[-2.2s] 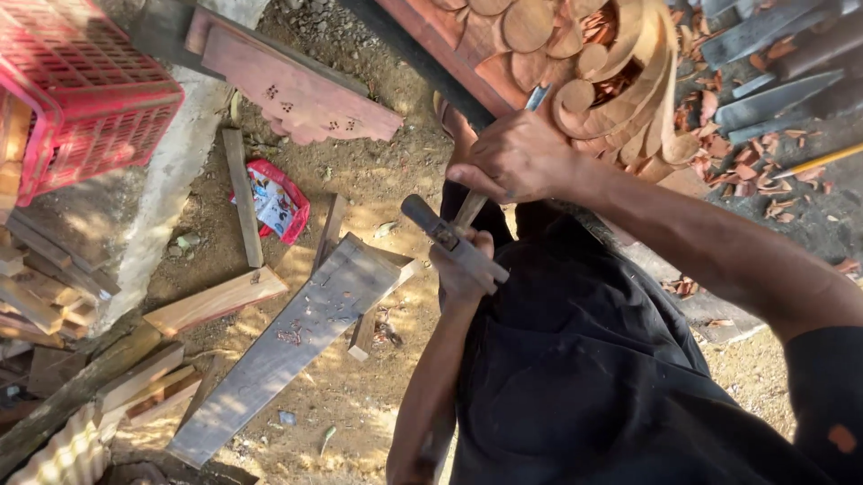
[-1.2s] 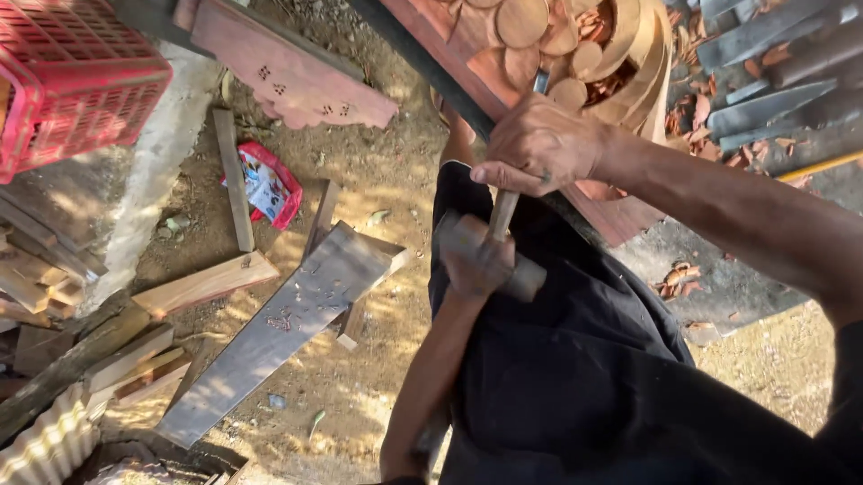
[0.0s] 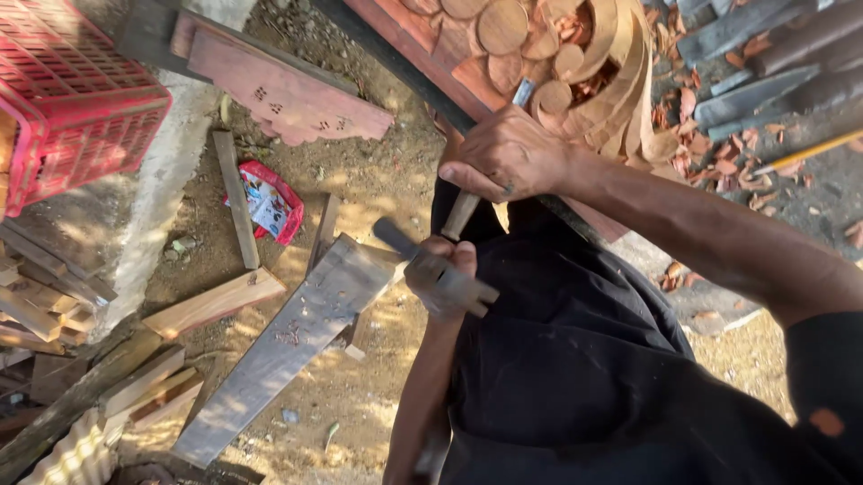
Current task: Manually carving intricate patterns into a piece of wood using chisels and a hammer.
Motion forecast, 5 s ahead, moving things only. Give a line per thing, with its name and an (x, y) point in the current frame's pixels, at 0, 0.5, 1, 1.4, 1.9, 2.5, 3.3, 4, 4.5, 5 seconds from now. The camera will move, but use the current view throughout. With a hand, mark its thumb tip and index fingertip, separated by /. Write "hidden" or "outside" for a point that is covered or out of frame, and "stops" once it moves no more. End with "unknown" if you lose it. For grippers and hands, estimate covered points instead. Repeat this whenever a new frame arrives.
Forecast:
steel claw hammer: (436, 271) (454, 279) (471, 264) (463, 283) (499, 237) (519, 268) (399, 276) (425, 265) (405, 289) (430, 284)
wooden-handled chisel: (465, 206) (480, 196) (518, 192) (498, 208) (510, 195) (601, 164) (443, 215) (446, 206) (455, 213) (458, 210)
left hand: (473, 235)/(462, 253) (492, 234)/(473, 244) (492, 248)/(475, 266) (487, 252)/(470, 269) (505, 246)/(485, 245) (508, 284)/(492, 264) (426, 267)/(415, 295) (462, 238)/(449, 257) (449, 262)/(441, 275) (470, 245)/(463, 256)
right hand: (448, 171)/(487, 174) (462, 157)/(509, 164) (502, 159)/(547, 164) (474, 171)/(520, 176) (485, 166)/(529, 169) (619, 127)/(635, 134) (429, 189)/(454, 183) (441, 155)/(470, 169) (432, 179)/(478, 185) (439, 182)/(483, 182)

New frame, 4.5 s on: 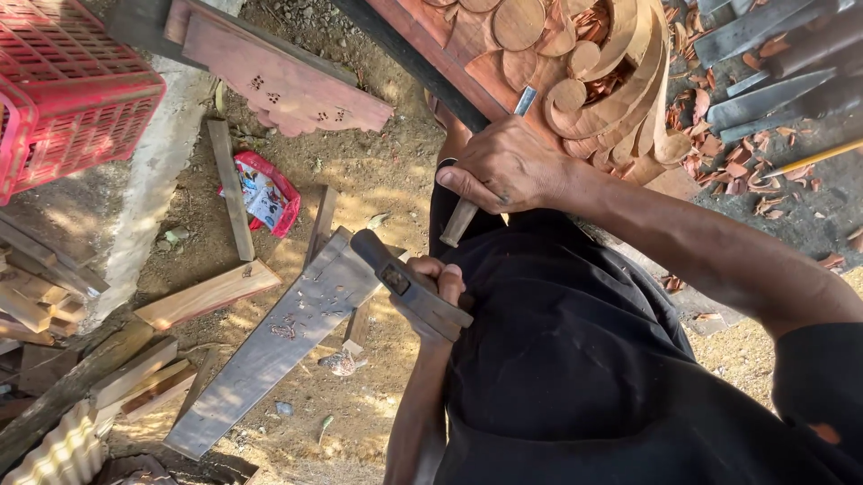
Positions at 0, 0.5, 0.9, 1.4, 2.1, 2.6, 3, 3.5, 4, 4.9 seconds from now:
steel claw hammer: (410, 288) (435, 283) (469, 244) (472, 291) (477, 298) (487, 244) (466, 296) (474, 255) (495, 252) (431, 285)
wooden-handled chisel: (465, 213) (467, 210) (488, 207) (499, 225) (500, 210) (501, 199) (493, 198) (488, 207) (511, 204) (472, 193)
left hand: (455, 261)/(446, 274) (476, 244)/(468, 255) (490, 242)/(486, 248) (490, 258)/(474, 281) (500, 262)/(484, 277) (507, 248)/(488, 245) (488, 252)/(475, 267) (496, 239)/(474, 255) (507, 264)/(497, 250) (471, 243)/(456, 261)
right hand: (443, 178)/(488, 185) (450, 181)/(493, 181) (464, 175)/(506, 177) (475, 187)/(527, 187) (471, 182)/(524, 183) (476, 171)/(523, 174) (468, 159)/(505, 171) (465, 173)/(515, 179) (481, 169)/(529, 173) (457, 146)/(503, 162)

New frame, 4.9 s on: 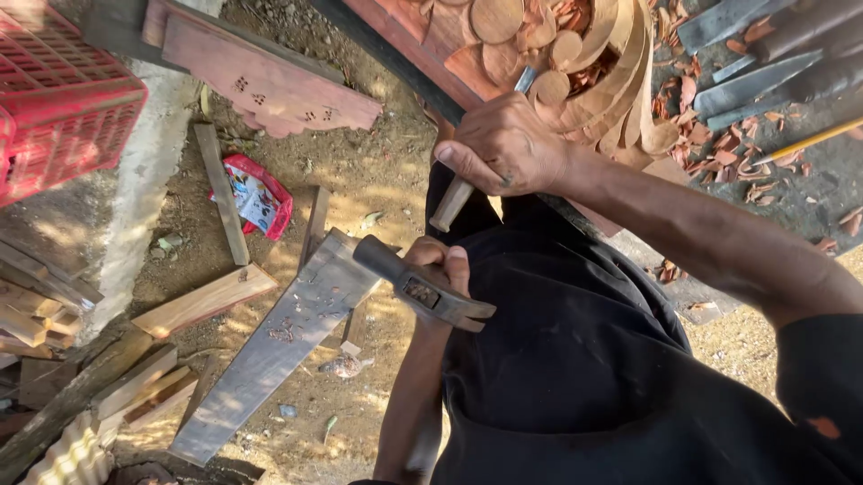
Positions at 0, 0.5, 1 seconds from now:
steel claw hammer: (422, 288) (377, 258) (360, 197)
wooden-handled chisel: (457, 195) (440, 165) (428, 125)
left hand: (460, 245)/(446, 263) (442, 225)/(429, 229) (424, 190)/(410, 204)
right hand: (439, 149)/(487, 162) (432, 115)/(461, 136) (437, 68)/(471, 107)

